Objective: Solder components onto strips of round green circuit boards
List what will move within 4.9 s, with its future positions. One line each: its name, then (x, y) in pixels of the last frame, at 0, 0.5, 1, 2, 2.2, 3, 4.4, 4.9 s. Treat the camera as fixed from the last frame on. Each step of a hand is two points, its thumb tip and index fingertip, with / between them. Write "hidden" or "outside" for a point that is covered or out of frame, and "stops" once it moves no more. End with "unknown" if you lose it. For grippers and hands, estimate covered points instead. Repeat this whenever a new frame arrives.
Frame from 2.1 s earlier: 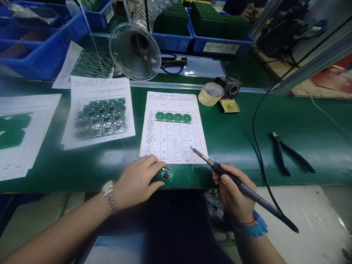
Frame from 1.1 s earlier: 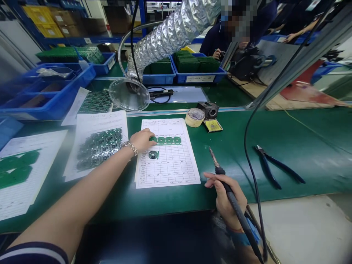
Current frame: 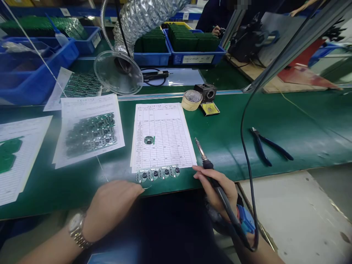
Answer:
black soldering iron: (221, 193) (189, 183) (207, 185) (214, 190) (212, 192) (225, 196) hidden (208, 197)
strip of four round circuit boards: (158, 174) (159, 172) (162, 163) (156, 168) stops
thin solder wire: (102, 169) hidden hidden hidden (129, 136) (132, 134) (125, 154) (121, 155)
left hand: (137, 192)/(143, 191) (134, 182)/(139, 176) (149, 174)/(148, 166) (149, 167)/(157, 161) (152, 174)/(155, 175) (160, 168)/(162, 170) (156, 179)/(157, 182) (152, 176)/(154, 179)
right hand: (200, 179)/(200, 171) (182, 177)/(172, 167) (185, 174)/(196, 163) (195, 176)/(196, 170) (196, 180)/(195, 175) (201, 186)/(194, 179) unknown

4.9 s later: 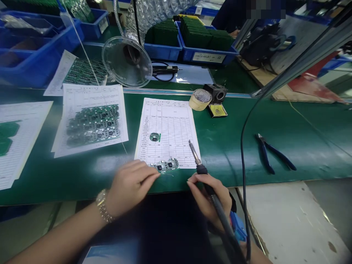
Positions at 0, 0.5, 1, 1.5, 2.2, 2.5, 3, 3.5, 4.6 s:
black soldering iron: (216, 202) (230, 202) (228, 201) (231, 199) (220, 203) (218, 201) (217, 202) (216, 200) (216, 198)
thin solder wire: (125, 150) (132, 147) (133, 145) (133, 142) (121, 149) (121, 149) (124, 147) (120, 151) hidden
left hand: (158, 175)/(159, 178) (160, 168)/(160, 171) (161, 167)/(161, 170) (157, 167)/(162, 167) (148, 174)/(150, 176) (148, 173)/(150, 176) (151, 172)/(153, 175) (147, 174)/(148, 177) (130, 173)/(133, 173)
right hand: (193, 187)/(195, 180) (205, 189)/(198, 184) (202, 188)/(194, 184) (206, 188)/(200, 183) (196, 191)/(189, 185) (194, 191)/(187, 186) (194, 190)/(187, 185) (191, 191)/(184, 185) (194, 190)/(187, 185)

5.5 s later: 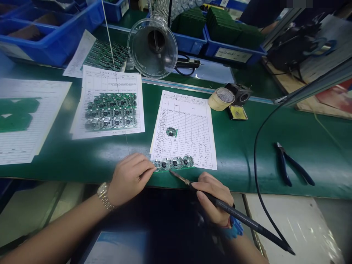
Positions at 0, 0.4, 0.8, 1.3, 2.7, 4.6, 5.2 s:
black soldering iron: (225, 207) (226, 207) (224, 206) (222, 205) (209, 205) (250, 193) (263, 125)
thin solder wire: (127, 139) (130, 141) (127, 142) (130, 142) (122, 143) (94, 147) (94, 147)
left hand: (154, 168)/(154, 170) (155, 167)/(156, 171) (152, 168)/(152, 171) (153, 168)/(153, 171) (142, 173)/(145, 176) (123, 163)/(130, 156) (151, 163)/(156, 160)
right hand: (199, 192)/(193, 186) (199, 192)/(193, 186) (198, 193)/(191, 187) (196, 191)/(188, 185) (187, 192)/(176, 187) (227, 178)/(221, 172) (247, 112)/(249, 103)

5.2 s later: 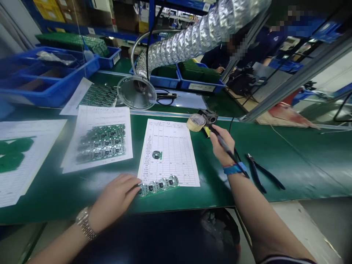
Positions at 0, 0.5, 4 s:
black soldering iron: (223, 144) (228, 128) hidden
left hand: (137, 188)/(142, 184) (141, 184)/(143, 188) outside
right hand: (210, 134)/(210, 127) (225, 122)/(226, 125) (176, 149)/(179, 143)

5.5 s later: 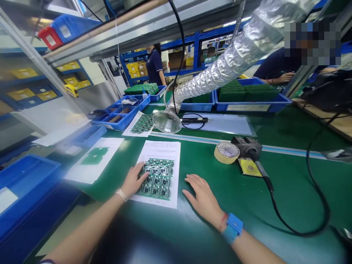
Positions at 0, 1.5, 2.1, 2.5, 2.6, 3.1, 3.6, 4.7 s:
right hand: (186, 190)/(185, 181) (192, 181)/(191, 178) (191, 181)/(190, 177) (171, 196)/(169, 183) (165, 199)/(165, 183) (163, 198)/(165, 179) (162, 198)/(165, 179) (165, 195)/(165, 176)

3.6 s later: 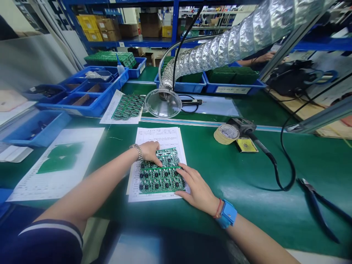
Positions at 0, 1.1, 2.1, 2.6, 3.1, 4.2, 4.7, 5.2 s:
stack of green circuit board panels: (161, 172) (160, 175) (155, 176) (142, 163) (139, 164) (129, 171) (120, 170) (120, 170)
panel of eight round circuit boards: (162, 181) (162, 184) (155, 190) (159, 182) (193, 180) (197, 177) stops
left hand: (163, 168)/(159, 152) (160, 173)/(161, 162) (151, 169)/(153, 157) (137, 159)/(141, 146) (110, 139)/(113, 141) (104, 161)/(109, 162) (127, 194)/(126, 197) (134, 209)/(135, 208)
right hand: (177, 191)/(177, 171) (179, 188)/(177, 168) (173, 203)/(166, 179) (168, 194)/(166, 175) (202, 191)/(199, 175) (150, 205)/(140, 186) (142, 196)/(136, 189) (152, 209)/(157, 213)

